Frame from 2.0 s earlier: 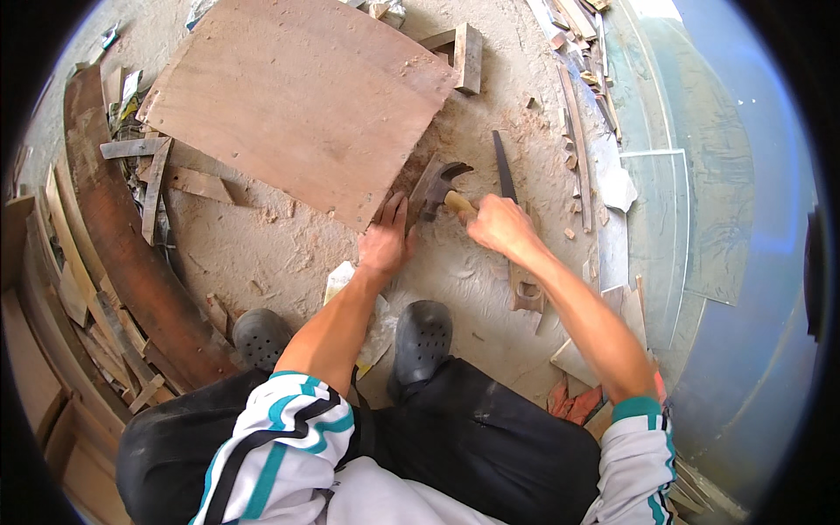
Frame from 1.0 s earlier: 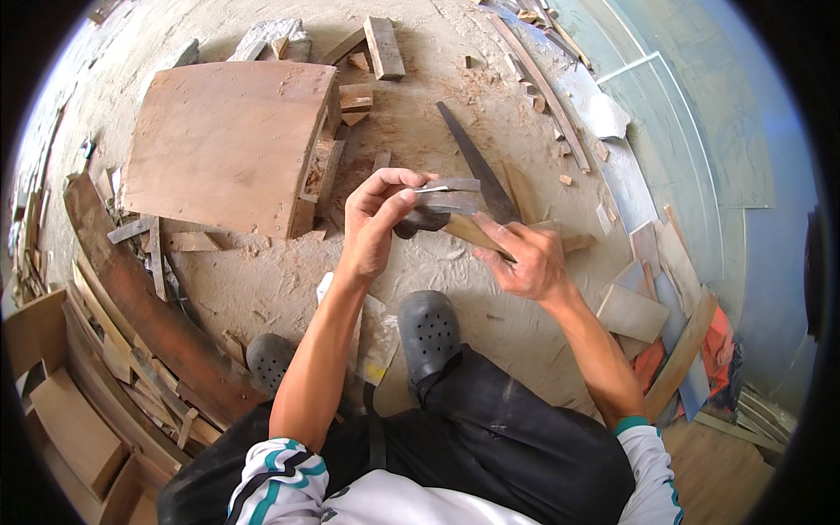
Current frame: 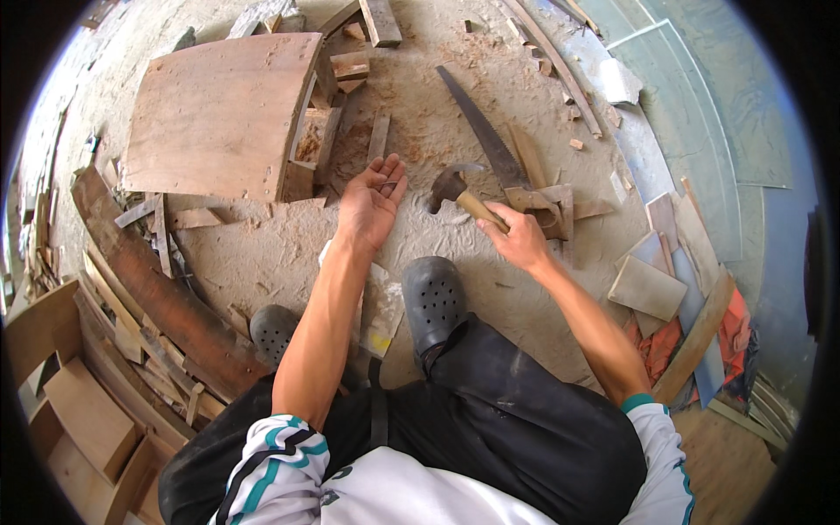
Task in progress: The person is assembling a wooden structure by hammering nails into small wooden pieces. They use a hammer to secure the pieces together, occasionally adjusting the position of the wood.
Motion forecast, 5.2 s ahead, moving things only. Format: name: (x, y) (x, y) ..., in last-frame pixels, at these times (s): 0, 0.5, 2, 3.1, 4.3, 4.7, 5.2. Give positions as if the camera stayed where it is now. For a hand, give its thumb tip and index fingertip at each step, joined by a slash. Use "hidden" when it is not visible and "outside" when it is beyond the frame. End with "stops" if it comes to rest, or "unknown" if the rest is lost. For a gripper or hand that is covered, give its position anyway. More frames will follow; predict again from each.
claw hammer with wooden handle: (472, 205) (462, 221) (463, 232) stops
long dark wooden strip: (366, 256) (366, 256) (375, 237) (374, 227) (381, 245) stops
small metal nail: (382, 188) (369, 171) hidden hidden hidden hidden hidden
left hand: (373, 169)/(382, 159) (358, 169)/(369, 164) (354, 185)/(363, 187) (372, 205)/(367, 204) (369, 186)/(362, 183) (376, 138)/(372, 135) (380, 137)/(375, 131)
right hand: (479, 221)/(485, 202) (461, 238)/(476, 234) (389, 162)/(385, 161) (431, 151)/(393, 131) (416, 165)/(414, 149) (407, 177)/(406, 164) (408, 180)/(407, 167)

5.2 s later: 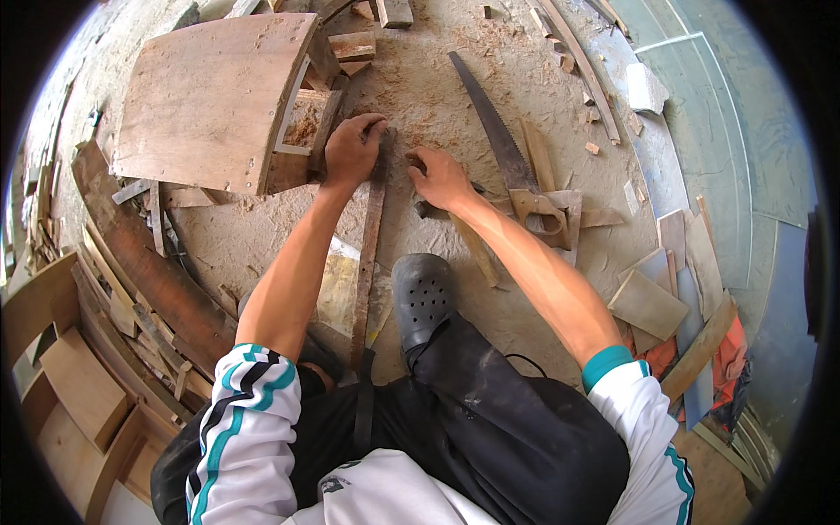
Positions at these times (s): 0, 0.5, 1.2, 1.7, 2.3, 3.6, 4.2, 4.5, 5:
claw hammer with wooden handle: (463, 231) (463, 231) (463, 227) (462, 220) (464, 216) (433, 128) (427, 138) (427, 137) (425, 129)
right hand: (411, 170)/(411, 155) (411, 170)/(410, 155) (452, 182)/(458, 178) (456, 230)/(477, 225) (450, 223)/(461, 217) (420, 141)/(430, 124) (420, 149)/(429, 137) (420, 148)/(429, 129) (415, 139)/(425, 124)

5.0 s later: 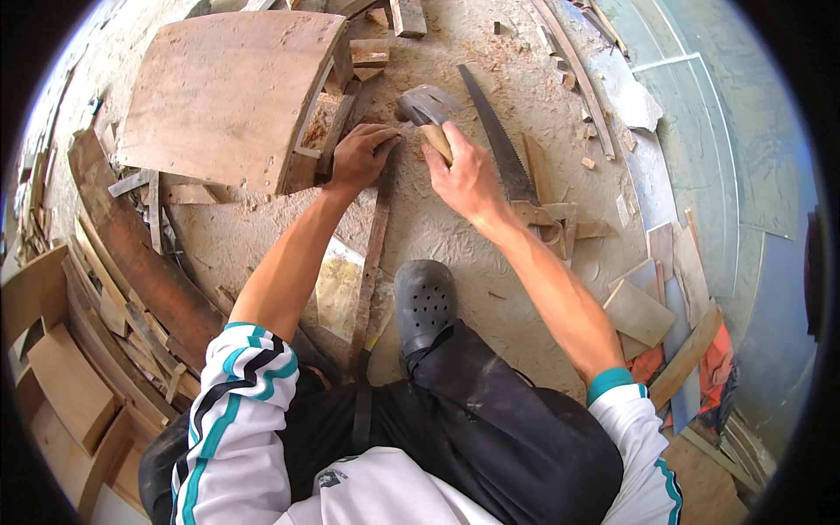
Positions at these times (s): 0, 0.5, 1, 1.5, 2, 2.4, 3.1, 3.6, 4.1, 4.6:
claw hammer with wooden handle: (436, 139) (435, 149) (433, 142) (441, 146) (434, 146) (463, 153) (455, 141) (435, 138) (427, 143) (453, 140)
left hand: (398, 140)/(395, 131) (398, 141)/(397, 132) (398, 141)/(396, 131) (398, 140)/(395, 131) (396, 141)/(395, 131) (404, 166)/(380, 147) (400, 164)/(378, 147) (399, 166)/(380, 148) (402, 165)/(381, 148) (397, 157)/(379, 146)
right hand: (427, 148)/(436, 134) (430, 159)/(440, 145) (429, 154)/(439, 141) (433, 155)/(443, 141) (430, 158)/(439, 145) (450, 162)/(463, 153) (442, 149)/(456, 142) (426, 149)/(433, 136) (423, 155)/(430, 143) (437, 147)/(452, 142)

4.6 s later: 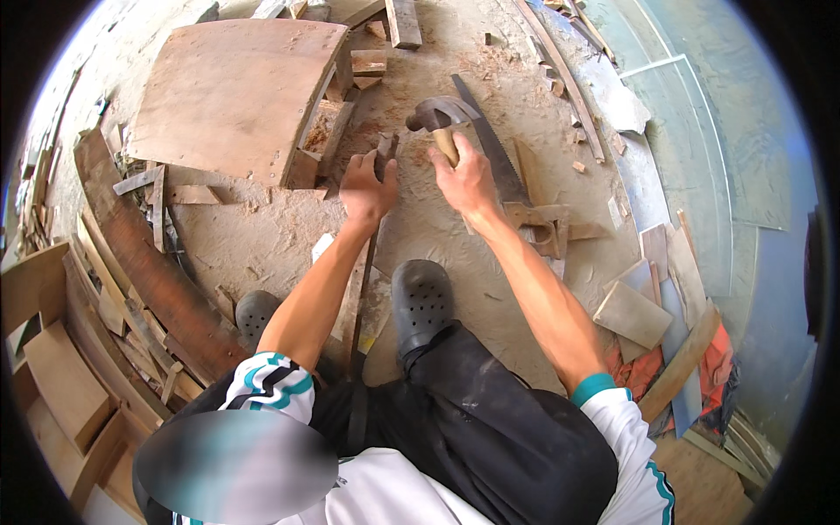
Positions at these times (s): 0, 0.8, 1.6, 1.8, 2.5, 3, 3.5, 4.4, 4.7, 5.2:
claw hammer with wooden handle: (446, 144) (459, 141) (454, 107) (453, 108) (449, 121) (430, 165) (438, 164) (437, 158) (467, 158) (478, 153)
left hand: (394, 163)/(376, 153) (402, 164)/(383, 145) (405, 178)/(387, 156) (405, 179)/(386, 158) (406, 179)/(387, 157) (406, 178)/(387, 157) (406, 178)/(386, 157) (406, 177)/(387, 156) (405, 162)/(399, 156) (382, 151)/(405, 158)
right hand: (431, 151)/(445, 146) (442, 146)/(455, 147) (433, 112)/(439, 116) (438, 107)/(440, 115) (434, 123)/(444, 123) (427, 168)/(430, 148) (431, 170)/(433, 150) (428, 162)/(434, 148) (456, 159)/(469, 163) (463, 152)/(473, 151)

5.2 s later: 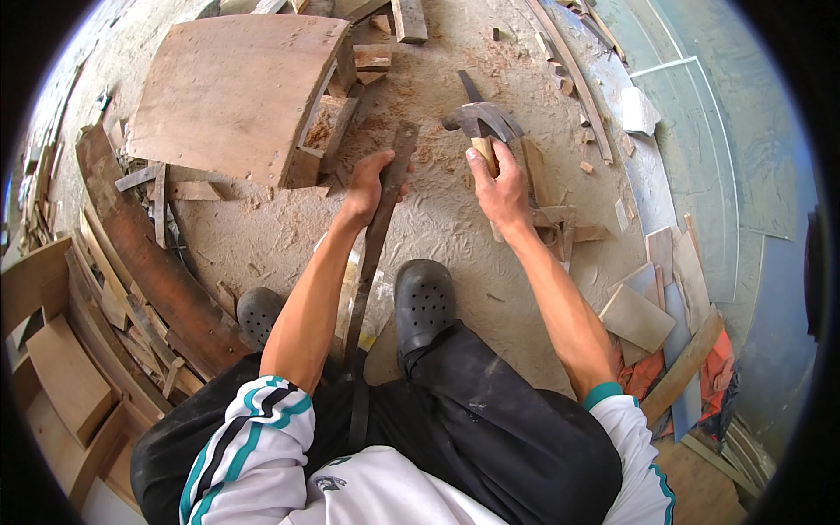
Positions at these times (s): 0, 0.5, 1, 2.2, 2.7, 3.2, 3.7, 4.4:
claw hammer with wooden handle: (484, 152) (482, 156) (473, 164) (486, 166) (466, 167) (454, 189) (432, 208) (446, 211)
long dark wooden strip: (375, 236) (373, 239) (380, 243) (379, 236) (378, 230) (386, 220) (373, 201) (355, 196)
small metal nail: hidden hidden hidden (385, 104) (385, 97) (389, 86) (344, 55) (305, 68)
left hand: (387, 149)/(410, 156) (400, 127)/(415, 156) (408, 129)/(423, 156) (394, 128)/(396, 107) (404, 126)/(401, 108) (415, 120)/(400, 94) (384, 95)/(361, 64) (349, 94)/(338, 68)
right hand: (469, 151)/(480, 151) (466, 152)/(479, 156) (460, 165)/(473, 158) (466, 165)/(474, 151) (458, 166)/(470, 162) (447, 194)/(455, 183) (431, 221)/(440, 200) (368, 234)/(367, 205)

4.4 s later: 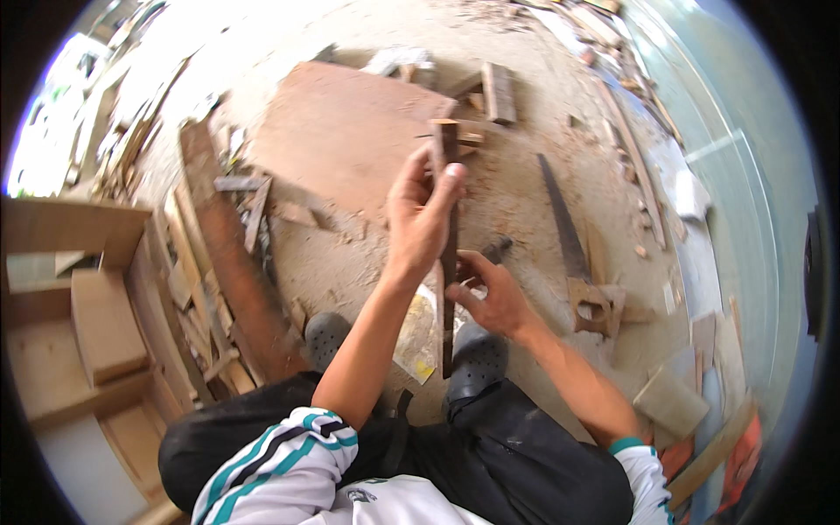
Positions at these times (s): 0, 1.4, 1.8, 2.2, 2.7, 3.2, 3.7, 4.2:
long dark wooden strip: (449, 249) (439, 221) (470, 219) (454, 218) (482, 211) (517, 214) (462, 196) (369, 169)
cross-shaped wooden frame assembly: (260, 197) (268, 194) (262, 184) (189, 200) (282, 121) (286, 80) (247, 85) (246, 106)
small metal nail: (425, 136) hidden hidden hidden (491, 63) (531, 73) (422, 42) hidden
left hand: (460, 167)/(452, 143) (276, 218)/(261, 218) (260, 204)/(245, 207) (177, 232)/(165, 210) (234, 167)/(234, 138) (251, 103)/(249, 82) (224, 121)/(217, 104) (226, 141)/(218, 129)
right hand: (451, 284)/(453, 260) (454, 237)/(417, 240) (483, 220)/(440, 231) (472, 223)/(438, 223) (497, 223)/(469, 217) (530, 229)/(500, 220) (476, 203)/(457, 206) (365, 159)/(368, 167)

